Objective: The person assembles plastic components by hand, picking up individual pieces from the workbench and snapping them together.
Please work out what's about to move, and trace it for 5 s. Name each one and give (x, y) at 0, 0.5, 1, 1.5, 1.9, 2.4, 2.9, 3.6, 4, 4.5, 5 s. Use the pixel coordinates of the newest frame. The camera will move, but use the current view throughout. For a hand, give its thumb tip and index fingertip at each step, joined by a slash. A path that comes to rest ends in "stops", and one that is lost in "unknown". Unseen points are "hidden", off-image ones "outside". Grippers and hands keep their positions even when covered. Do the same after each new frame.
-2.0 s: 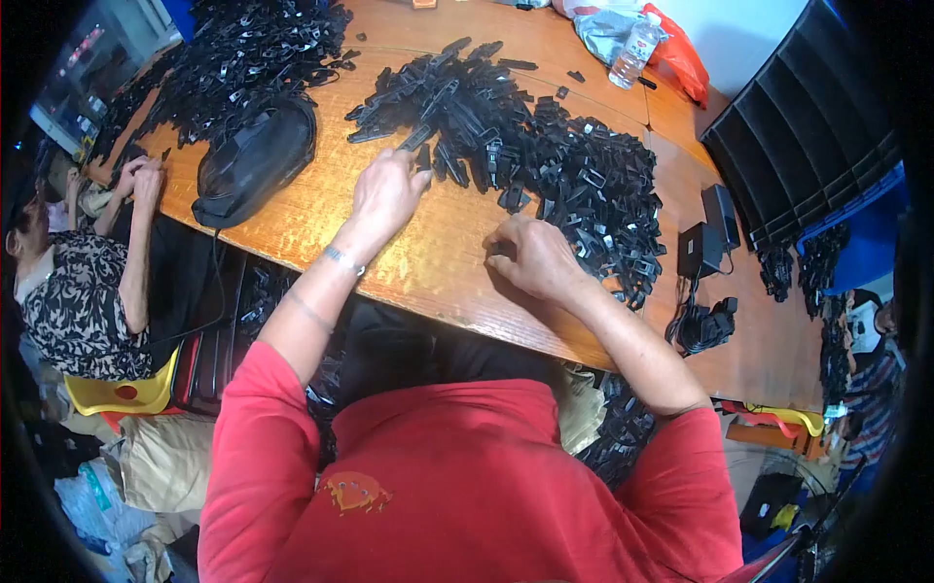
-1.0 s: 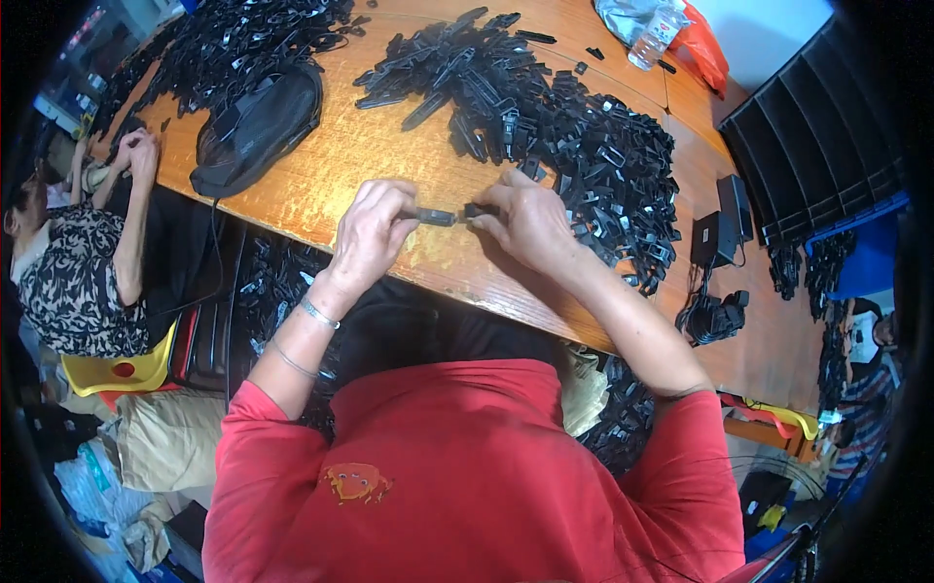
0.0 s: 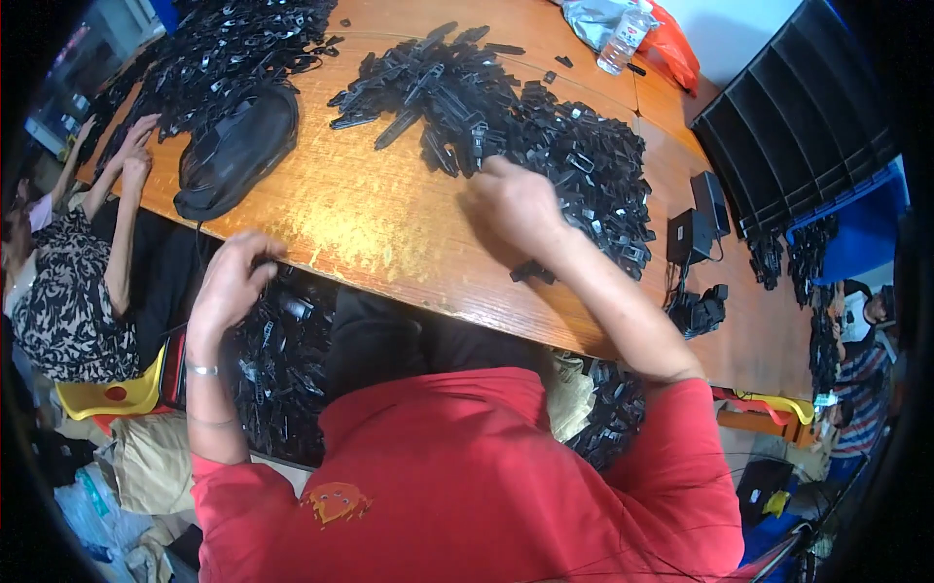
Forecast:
long black plastic strip: hidden (445, 166) (424, 218) (403, 218) (408, 224) (403, 226) (408, 224) (377, 236) hidden hidden hidden
small black plastic buckle: hidden hidden (470, 210) (475, 193) (470, 191) (437, 217) (470, 192) (394, 232) hidden hidden hidden
long black plastic strip: hidden hidden (412, 157) (412, 157) (412, 157) (412, 157) (412, 157) (412, 157) (412, 157) (418, 176) (421, 212)
small black plastic buckle: hidden hidden hidden hidden hidden hidden hidden (480, 196) (471, 190) (473, 201) (454, 213)
left hand: (277, 277)/(278, 261) (436, 170)/(445, 148) (411, 212)/(426, 204) (413, 228)/(405, 210) (401, 234)/(400, 204) (389, 235)/(384, 220) (392, 235)/(385, 221) (378, 244)/(370, 234) (344, 209)/(352, 189) (405, 181)/(409, 166) (411, 221)/(413, 203)
right hand: (475, 205)/(477, 198) (492, 199)/(490, 192) (488, 216)/(490, 208) (485, 205)/(488, 190) (473, 200)/(478, 183) (445, 226)/(440, 206) (469, 201)/(474, 184) (400, 240)/(408, 229) (473, 202)/(478, 180) (483, 204)/(480, 197) (455, 225)/(461, 212)

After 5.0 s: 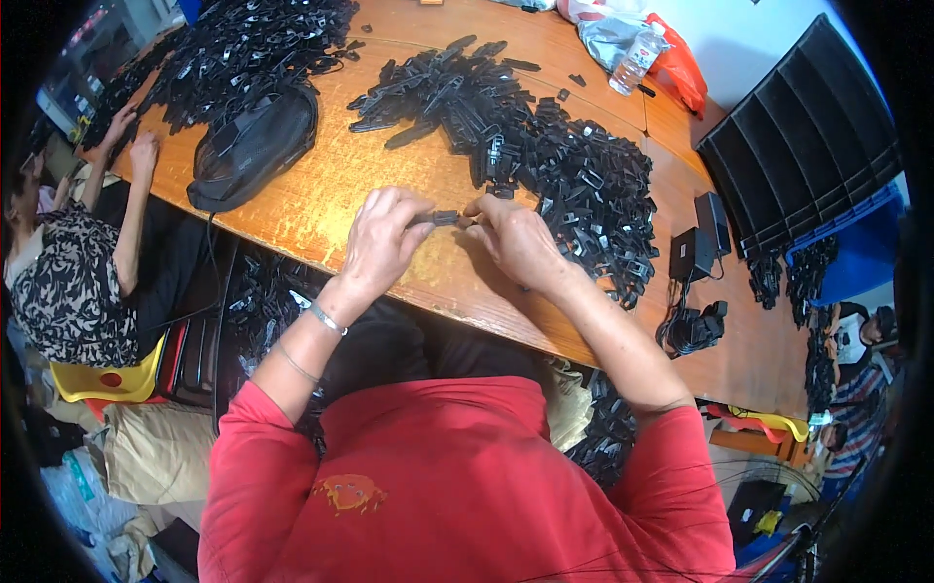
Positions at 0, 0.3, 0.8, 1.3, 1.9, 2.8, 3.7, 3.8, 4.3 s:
long black plastic strip: (436, 217) (434, 216) (426, 217) (353, 260) hidden hidden hidden hidden hidden
small black plastic buckle: (468, 220) (451, 239) (451, 211) (372, 265) hidden hidden hidden hidden hidden
long black plastic strip: hidden hidden hidden hidden (477, 173) (408, 224) hidden hidden hidden
small black plastic buckle: (501, 191) (501, 191) (501, 191) (501, 191) (497, 192) (439, 218) hidden hidden hidden
left hand: (426, 225)/(429, 208) (438, 241)/(438, 244) (416, 227)/(409, 213) (333, 266)/(332, 252) (460, 176)/(476, 164) (403, 234)/(401, 215) (299, 265)/(302, 250) (319, 228)/(324, 213) (436, 165)/(417, 169)
right hand: (469, 231)/(475, 219) (447, 248)/(454, 233) (452, 217)/(455, 203) (430, 252)/(435, 243) (500, 221)/(498, 211) (439, 227)/(442, 209) (445, 216)/(463, 205) (468, 196)/(489, 185) (487, 214)/(484, 204)

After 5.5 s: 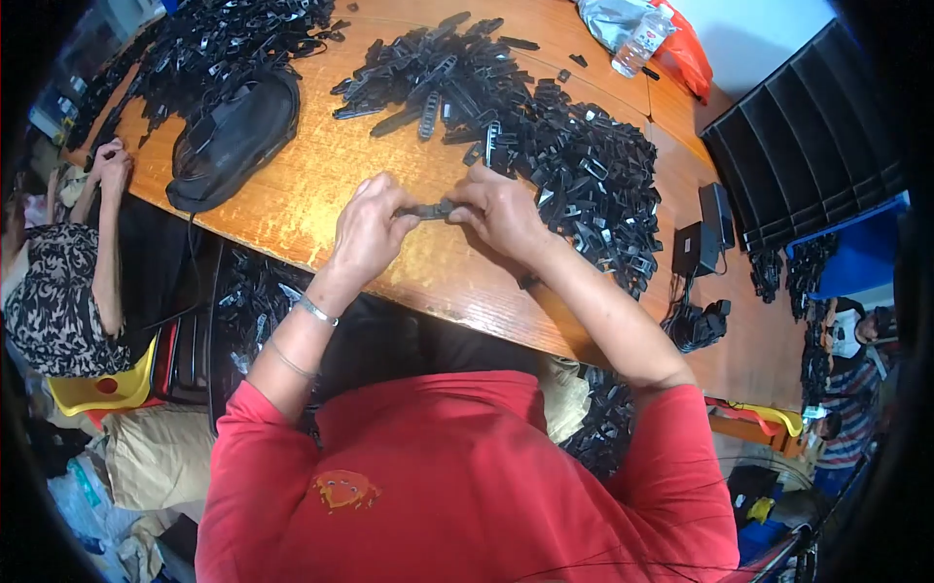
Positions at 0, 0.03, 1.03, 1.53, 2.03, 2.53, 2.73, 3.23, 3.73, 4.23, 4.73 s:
long black plastic strip: hidden hidden (470, 167) (439, 170) (410, 216) (403, 219) (379, 229) hidden hidden hidden hidden
small black plastic buckle: hidden hidden (505, 189) (495, 214) (466, 221) (421, 215) (398, 224) hidden hidden hidden hidden
long black plastic strip: (395, 121) (395, 121) (395, 121) (395, 121) (395, 121) (395, 121) (395, 121) (397, 123) (401, 176) (392, 174) (392, 185)
small black plastic buckle: hidden hidden hidden hidden (420, 168) (420, 168) (420, 168) (421, 164) (446, 215) (448, 223) (451, 221)
left hand: (413, 225)/(410, 210) (416, 225)/(412, 211) (454, 163)/(473, 147) (438, 189)/(445, 157) (398, 227)/(391, 213) (400, 229)/(393, 215) (378, 243)/(371, 230) (378, 148)/(374, 124) (385, 191)/(389, 177) (371, 183)/(375, 177) (375, 183)/(374, 182)
right hand: (448, 217)/(448, 200) (444, 220)/(442, 203) (495, 198)/(508, 184) (473, 233)/(483, 210) (464, 238)/(468, 217) (429, 222)/(428, 207) (406, 238)/(409, 223) (424, 172)/(423, 160) (444, 226)/(450, 213) (457, 228)/(456, 221) (459, 232)/(454, 217)

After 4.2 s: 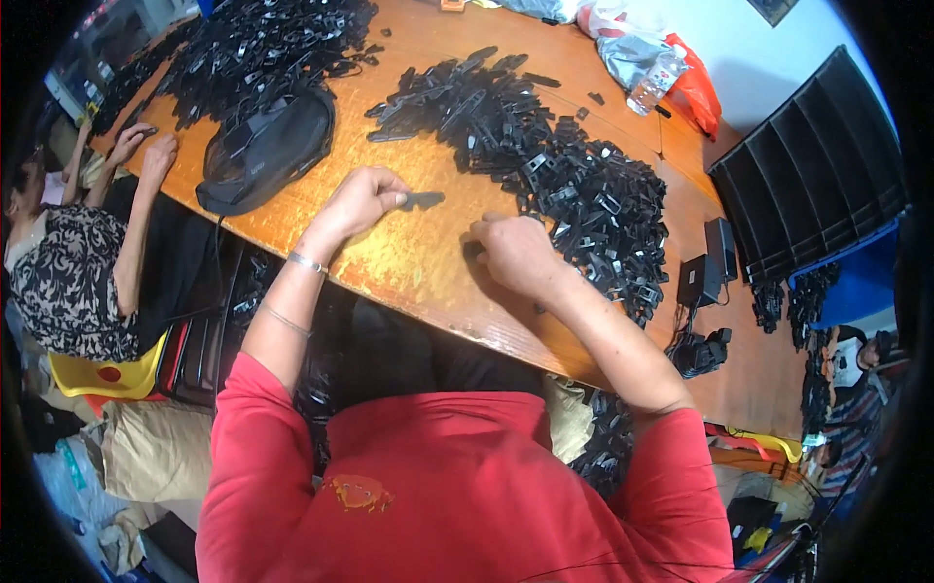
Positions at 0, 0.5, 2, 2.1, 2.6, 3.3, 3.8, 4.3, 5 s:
long black plastic strip: hidden hidden hidden hidden hidden (426, 199) (423, 241) (419, 242) hidden
small black plastic buckle: hidden hidden hidden hidden (500, 186) (474, 228) (474, 238) (448, 237) hidden
left hand: (400, 205)/(404, 200) (404, 205)/(403, 204) (293, 264)/(301, 250) (342, 221)/(348, 208) (480, 176)/(478, 169) (415, 231)/(434, 216) (413, 251)/(415, 231) (407, 253)/(403, 240) (301, 265)/(307, 249)
right hand: (481, 254)/(480, 247) (483, 258)/(478, 243) (485, 210)/(487, 202) (505, 198)/(504, 191) (508, 212)/(508, 210) (461, 222)/(470, 224) (487, 246)/(479, 233) (456, 248)/(460, 236) (490, 207)/(488, 201)

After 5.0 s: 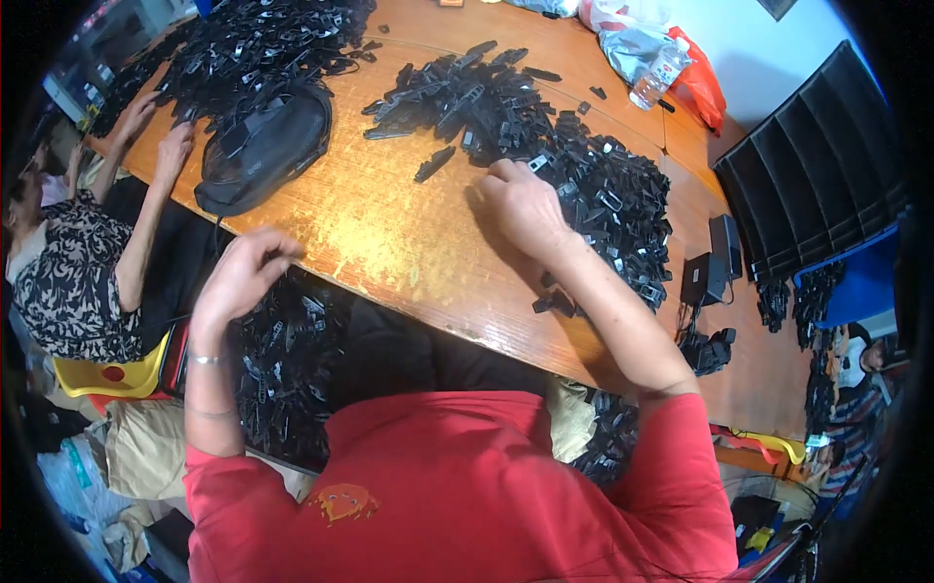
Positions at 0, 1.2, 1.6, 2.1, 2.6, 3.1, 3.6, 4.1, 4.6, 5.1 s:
long black plastic strip: (433, 163) (429, 218) (432, 235) (429, 233) hidden hidden hidden hidden hidden hidden
small black plastic buckle: hidden (486, 238) (480, 232) (455, 231) hidden hidden hidden hidden hidden hidden
long black plastic strip: hidden hidden hidden hidden hidden (417, 164) (394, 178) (381, 257) (392, 259) (396, 276)
small black plastic buckle: hidden hidden hidden hidden hidden hidden (451, 239) (432, 258) (425, 252) (414, 274)
left hand: (298, 265)/(303, 248) (411, 215)/(427, 202) (417, 243)/(415, 223) (420, 244)/(414, 231) (280, 317)/(277, 295) (338, 257)/(337, 244) (387, 185)/(388, 170) (375, 267)/(373, 252) (383, 274)/(378, 256) (389, 288)/(382, 274)
right hand: (488, 204)/(486, 198) (484, 238)/(477, 229) (488, 242)/(490, 235) (452, 243)/(457, 231) (498, 164)/(503, 148) (474, 188)/(468, 167) (452, 248)/(460, 240) (447, 272)/(445, 259) (429, 265)/(432, 247) (421, 283)/(422, 271)

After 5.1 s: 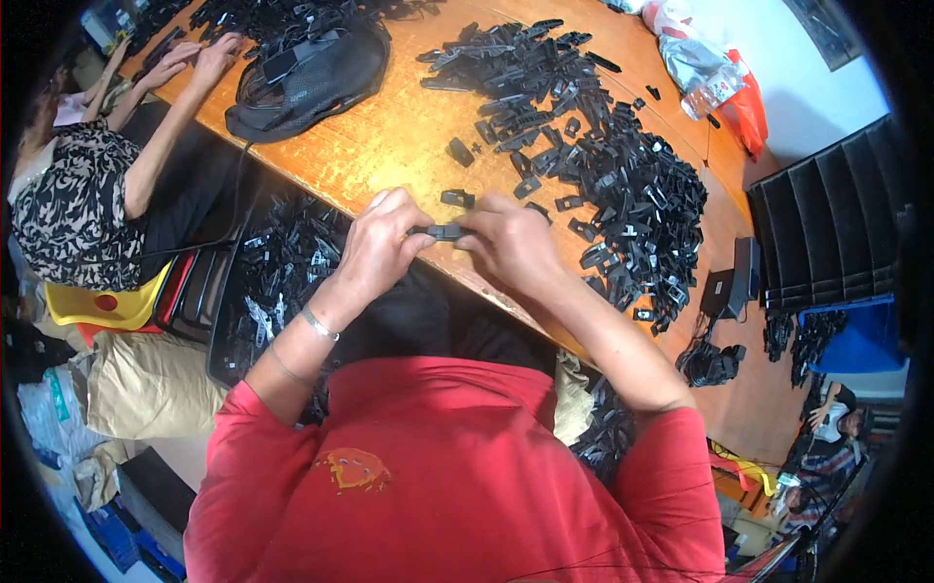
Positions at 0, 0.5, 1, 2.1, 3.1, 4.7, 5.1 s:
small black plastic buckle: (457, 198) (472, 210) (487, 222) (467, 205) hidden hidden hidden
long black plastic strip: hidden hidden hidden hidden (491, 104) (416, 177) (390, 178)
small black plastic buckle: hidden hidden hidden hidden hidden (452, 180) (410, 176)
left hand: (426, 242)/(422, 226) (357, 203)/(364, 180) (508, 152)/(507, 138) (425, 228)/(422, 213) (482, 116)/(484, 102) (409, 188)/(409, 168) (395, 189)/(389, 179)
right hand: (461, 242)/(465, 230) (453, 210)/(455, 204) (477, 238)/(487, 225) (472, 219)/(471, 200) (478, 188)/(490, 181) (454, 193)/(461, 176) (419, 185)/(426, 180)

